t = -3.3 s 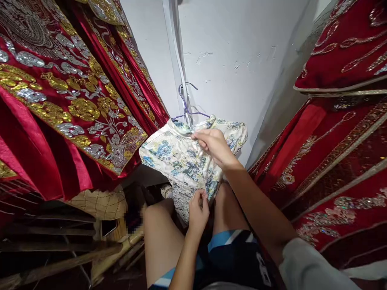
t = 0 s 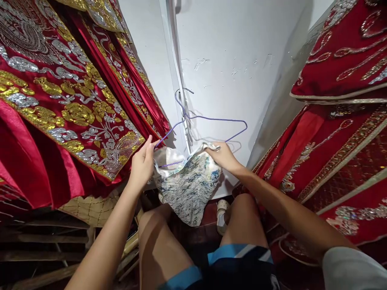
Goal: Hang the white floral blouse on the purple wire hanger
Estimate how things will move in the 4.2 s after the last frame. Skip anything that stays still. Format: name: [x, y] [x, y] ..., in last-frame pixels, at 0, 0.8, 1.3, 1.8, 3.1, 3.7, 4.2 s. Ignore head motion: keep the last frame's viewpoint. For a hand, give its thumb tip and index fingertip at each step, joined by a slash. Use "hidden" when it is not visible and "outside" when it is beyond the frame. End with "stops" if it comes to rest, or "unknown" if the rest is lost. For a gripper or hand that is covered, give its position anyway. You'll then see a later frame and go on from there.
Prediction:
white floral blouse: [190, 182] [198, 173] [206, 169] [199, 171] [196, 175] [190, 182] [190, 178]
purple wire hanger: [192, 133] [192, 130] [188, 124] [184, 125] [203, 122] [186, 136] [192, 134]
left hand: [154, 144]/[161, 142] [165, 137]/[167, 143] [150, 140]/[152, 146] [145, 151]/[146, 151] [150, 176]/[167, 174] [181, 204]/[174, 192] [197, 206]/[187, 193]
right hand: [206, 148]/[210, 153] [231, 137]/[246, 114] unknown

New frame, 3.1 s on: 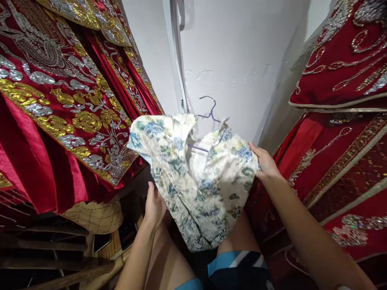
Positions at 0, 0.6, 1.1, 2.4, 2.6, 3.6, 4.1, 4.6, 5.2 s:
white floral blouse: [198, 181] [193, 188] [192, 184] [198, 174] [203, 174] [196, 168] [206, 176] [210, 213] [211, 212]
purple wire hanger: [206, 129] [189, 142] [196, 141] [189, 138] stops
left hand: [153, 182]/[170, 179] [183, 211]/[176, 198] [199, 212]/[190, 199] [210, 207]/[212, 214] [212, 208]/[213, 212] [165, 132]/[169, 137] [164, 179]/[164, 171] [195, 194]/[200, 194] [204, 212]/[203, 217]
right hand: [245, 142]/[243, 149] [251, 150]/[246, 151] [206, 198]/[210, 210] [204, 175]/[207, 184] [202, 141]/[202, 148] [199, 164]/[202, 170] [211, 191]/[213, 199] unknown

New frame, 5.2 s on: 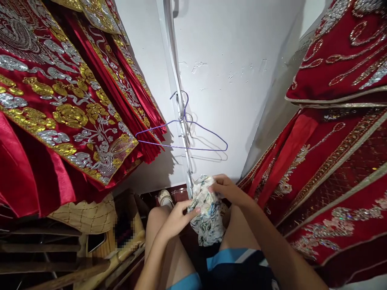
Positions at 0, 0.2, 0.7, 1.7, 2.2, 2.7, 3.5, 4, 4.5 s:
white floral blouse: [207, 209] [200, 207] [189, 193] [192, 186] [203, 172] [200, 176] hidden hidden [185, 180]
purple wire hanger: [183, 134] [183, 134] [183, 134] [197, 131] [188, 119] [190, 122] hidden hidden [190, 133]
left hand: [200, 209]/[199, 215] [183, 211]/[172, 218] [164, 201]/[154, 205] [161, 142]/[167, 137] [153, 134]/[151, 137] [153, 147]/[153, 151] unknown
right hand: [208, 189]/[212, 193] [213, 174]/[214, 177] [196, 148]/[196, 148] [223, 156]/[227, 130] [232, 128]/[225, 137] [246, 134]/[235, 139] outside/[180, 230] [209, 216]/[196, 212] [202, 194]/[206, 206]

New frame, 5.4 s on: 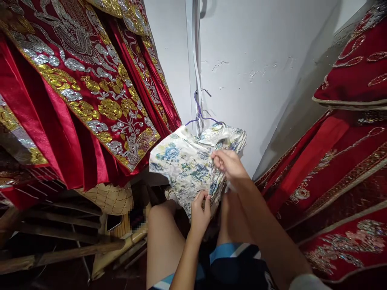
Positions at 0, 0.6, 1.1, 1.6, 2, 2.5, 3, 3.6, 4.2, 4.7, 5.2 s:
white floral blouse: [195, 169] [205, 170] [197, 164] [211, 183] [214, 209] [210, 191] [195, 175] [203, 186] [208, 172] [208, 173] [206, 176]
purple wire hanger: [200, 121] [200, 121] [200, 121] [200, 121] [200, 121] [200, 121] [204, 130] [204, 134] [197, 119] [199, 122] [202, 124]
left hand: [209, 196]/[212, 199] [203, 139]/[205, 138] [144, 141]/[152, 141] [183, 178]/[184, 179] [212, 171]/[213, 173] [189, 198]/[183, 206] [165, 161]/[165, 165] [174, 143]/[178, 131] [163, 134]/[162, 130] [161, 142]/[164, 140] unknown
right hand: [211, 153]/[211, 159] [206, 140]/[206, 147] [202, 173]/[205, 182] unknown

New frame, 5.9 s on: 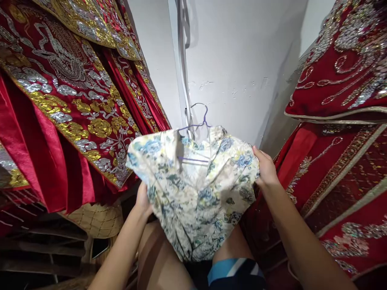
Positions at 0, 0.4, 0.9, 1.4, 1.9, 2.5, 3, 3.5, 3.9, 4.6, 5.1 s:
white floral blouse: [193, 193] [191, 187] [189, 186] [187, 186] [196, 182] [192, 175] [193, 177] [204, 176] [211, 195] [211, 211] [192, 200]
purple wire hanger: [197, 141] [187, 144] [194, 145] stops
left hand: [156, 169]/[169, 170] [175, 192]/[171, 187] [188, 204]/[181, 195] [181, 206]/[175, 202] [203, 203]/[203, 199] [198, 202]/[201, 204] [191, 145]/[191, 149] [161, 177]/[162, 170] [188, 182]/[189, 185] [200, 216]/[199, 218] [160, 183]/[162, 186]
right hand: [249, 146]/[244, 150] [240, 142]/[234, 146] [207, 198]/[207, 206] [204, 200]/[208, 216] [204, 204]/[206, 214] [197, 149]/[195, 155] [197, 160]/[197, 167] [202, 193]/[202, 203] [219, 200]/[222, 213] [217, 179]/[211, 174] [207, 154]/[203, 153]

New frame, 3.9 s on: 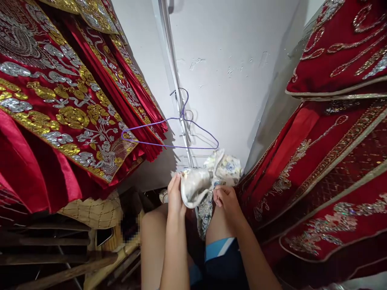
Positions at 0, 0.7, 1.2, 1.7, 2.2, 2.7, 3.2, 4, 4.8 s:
white floral blouse: [206, 184] [206, 199] [187, 189] [184, 173] [192, 180] [206, 171] [196, 174] [204, 173] [189, 175]
purple wire hanger: [177, 133] [177, 133] [177, 133] [194, 128] [195, 130] [189, 120] [187, 121] [192, 118] [187, 126]
left hand: [181, 172]/[183, 175] [195, 205]/[195, 207] [153, 175]/[155, 178] [152, 152]/[146, 159] [163, 139]/[166, 131] [160, 135]/[160, 128] [151, 139]/[152, 141] [163, 120]/[164, 124] unknown
right hand: [214, 188]/[217, 200] [211, 168]/[205, 163] [201, 142]/[198, 142] [219, 146]/[222, 150] [224, 149]/[224, 134] [235, 129]/[231, 132] [233, 136]/[228, 137] [261, 159]/[245, 162] [229, 206]/[210, 215]

